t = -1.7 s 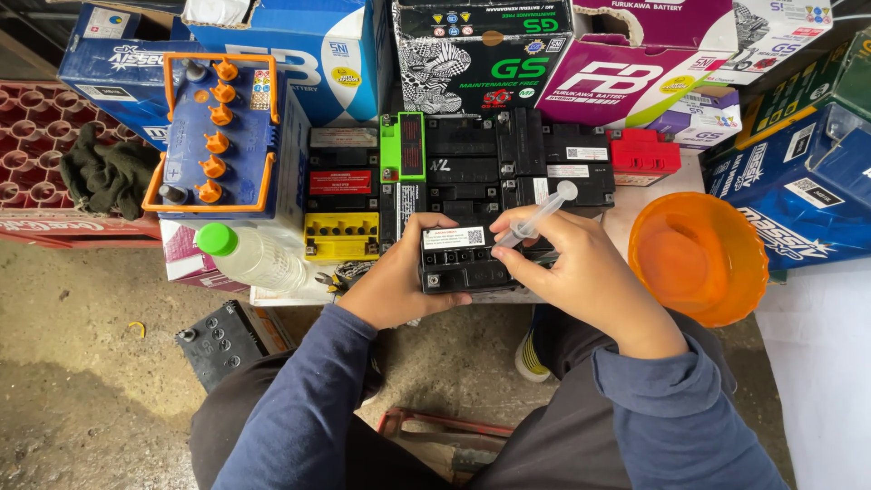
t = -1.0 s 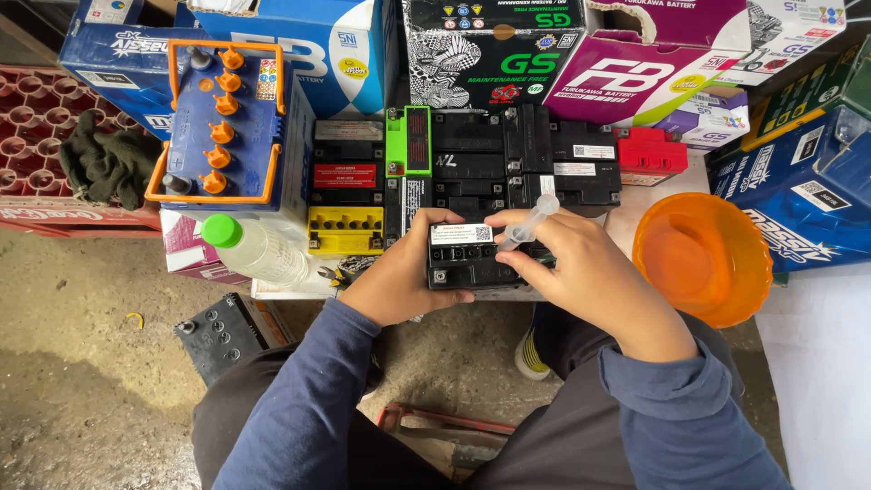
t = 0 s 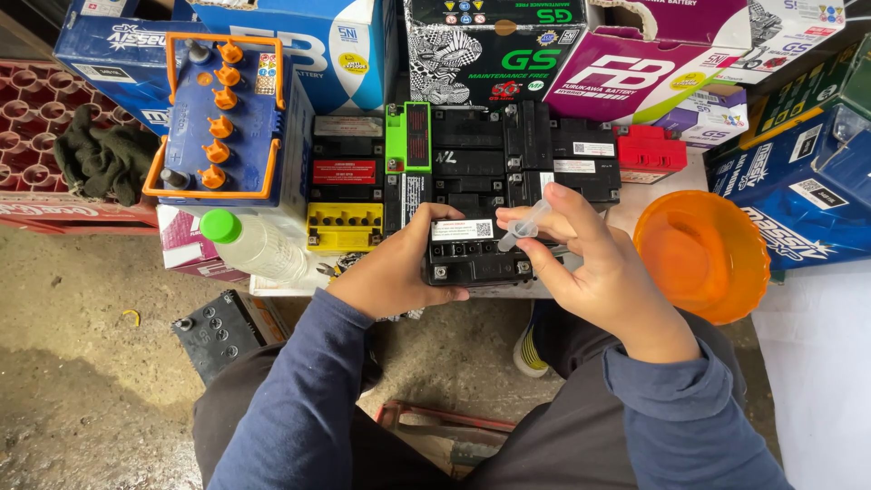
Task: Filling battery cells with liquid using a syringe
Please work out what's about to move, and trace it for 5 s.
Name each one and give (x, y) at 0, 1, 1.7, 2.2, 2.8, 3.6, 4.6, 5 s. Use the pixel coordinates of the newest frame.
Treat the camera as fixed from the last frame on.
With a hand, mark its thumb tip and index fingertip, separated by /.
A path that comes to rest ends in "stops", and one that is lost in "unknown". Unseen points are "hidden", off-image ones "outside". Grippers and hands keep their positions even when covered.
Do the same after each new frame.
right hand: (524, 252)/(547, 184) (531, 248)/(551, 183) (529, 245)/(546, 187) (528, 246)/(546, 190) (529, 245)/(545, 193) (528, 246)/(542, 198) (528, 246)/(535, 203) (528, 246)/(533, 206)

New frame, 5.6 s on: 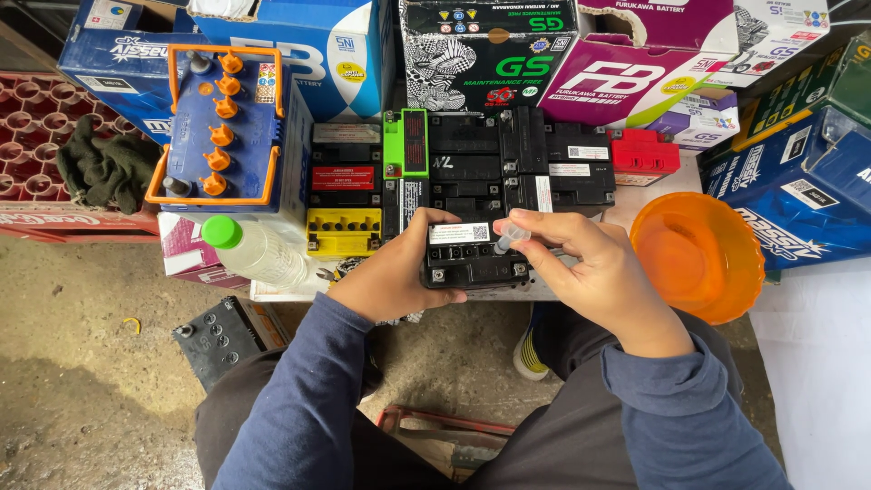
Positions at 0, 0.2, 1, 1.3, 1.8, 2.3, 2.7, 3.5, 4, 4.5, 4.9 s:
clear plastic syringe: (513, 235) (513, 236) (513, 235) (516, 233) (516, 233) (516, 234) (518, 232) (531, 228) (542, 228) (537, 233) (538, 235)
right hand: (519, 248)/(523, 217) (518, 243)/(510, 212) (519, 244)/(513, 212) (519, 244)/(510, 204) (518, 243)/(507, 202) (520, 246)/(509, 208) (520, 246)/(507, 205) (529, 240)/(528, 190) (543, 239)/(537, 199) (538, 243)/(530, 211) (540, 242)/(531, 211)

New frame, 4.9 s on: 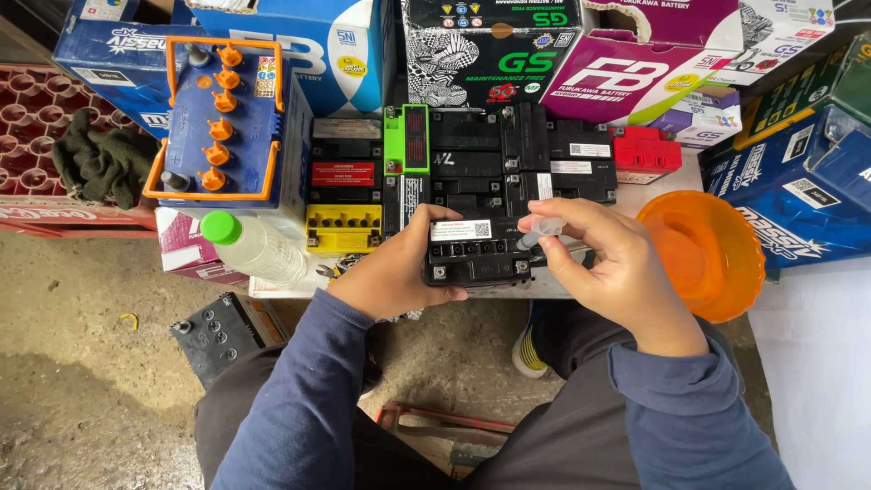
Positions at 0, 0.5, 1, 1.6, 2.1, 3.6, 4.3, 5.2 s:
left hand: (459, 298)/(452, 221) (457, 296)/(452, 221) (458, 297)/(451, 221) (460, 298)/(452, 221) (460, 297)/(451, 224) (460, 297)/(452, 222) (474, 258)/(465, 175) (536, 248)/(545, 235)
right hand: (542, 239)/(533, 207) (542, 238)/(534, 208) (546, 232)/(534, 227) (540, 223)/(530, 225) (540, 218)/(531, 223) (557, 206)/(539, 222) (541, 225)/(533, 209) (553, 234)/(559, 221)

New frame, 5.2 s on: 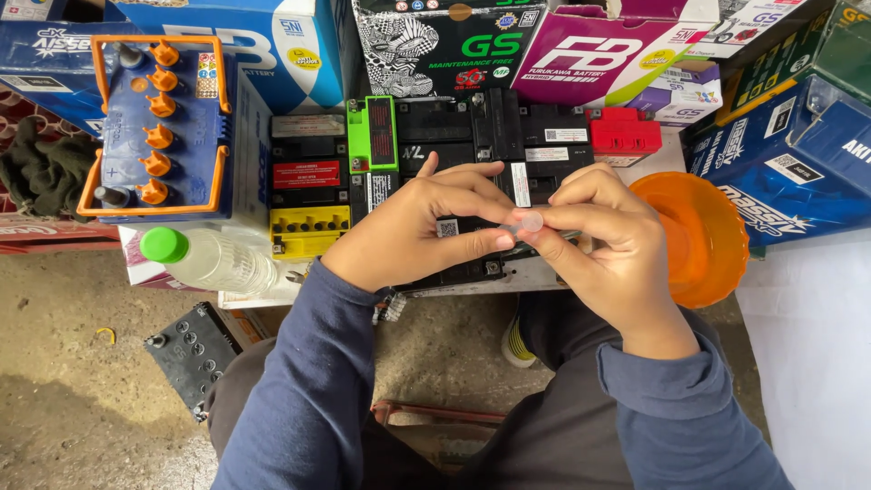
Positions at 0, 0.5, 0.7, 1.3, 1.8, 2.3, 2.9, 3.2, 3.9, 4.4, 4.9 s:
left hand: (504, 249)/(513, 234) (503, 253)/(514, 236) (502, 253)/(513, 236) (503, 253)/(514, 237) (503, 253)/(517, 234) (503, 253)/(520, 233) (503, 254)/(517, 232) (504, 253)/(517, 234) (496, 261)/(514, 233) (493, 246)/(520, 217) (480, 246)/(507, 220)
right hand: (521, 232)/(526, 219) (519, 232)/(522, 220) (519, 231)/(520, 220) (522, 231)/(522, 221) (521, 231)/(524, 219) (525, 230)/(530, 216) (527, 226)/(533, 211) (528, 225)/(536, 210) (530, 223)/(536, 208) (545, 211)/(550, 195) (525, 215)/(534, 202)

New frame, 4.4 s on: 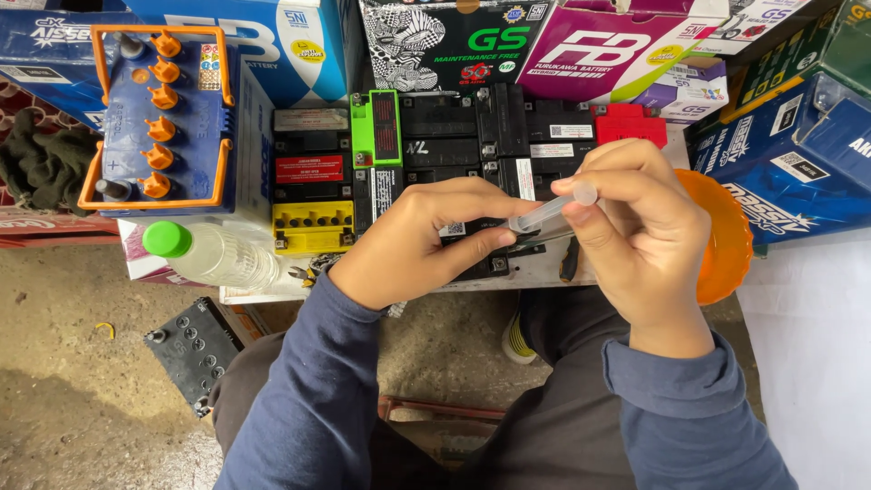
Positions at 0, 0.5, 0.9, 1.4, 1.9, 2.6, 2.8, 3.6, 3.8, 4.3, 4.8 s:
clear plastic syringe: (547, 212) (531, 214) (506, 217) (500, 219) (494, 220) (480, 227) stops
left hand: (505, 241)/(534, 212) (492, 241)/(521, 215) (474, 245)/(498, 222) (471, 246)/(496, 222) (472, 249)/(489, 227) (463, 249)/(478, 227) stops
right hand: (559, 206)/(565, 190) (539, 210)/(549, 197) (516, 210)/(518, 198) (510, 215)/(511, 201) (497, 225)/(508, 193) (494, 220)/(490, 204) (494, 218)/(488, 202) (490, 224)/(479, 206) (489, 225)/(477, 205) (490, 229)/(477, 211) (507, 227)/(474, 211)

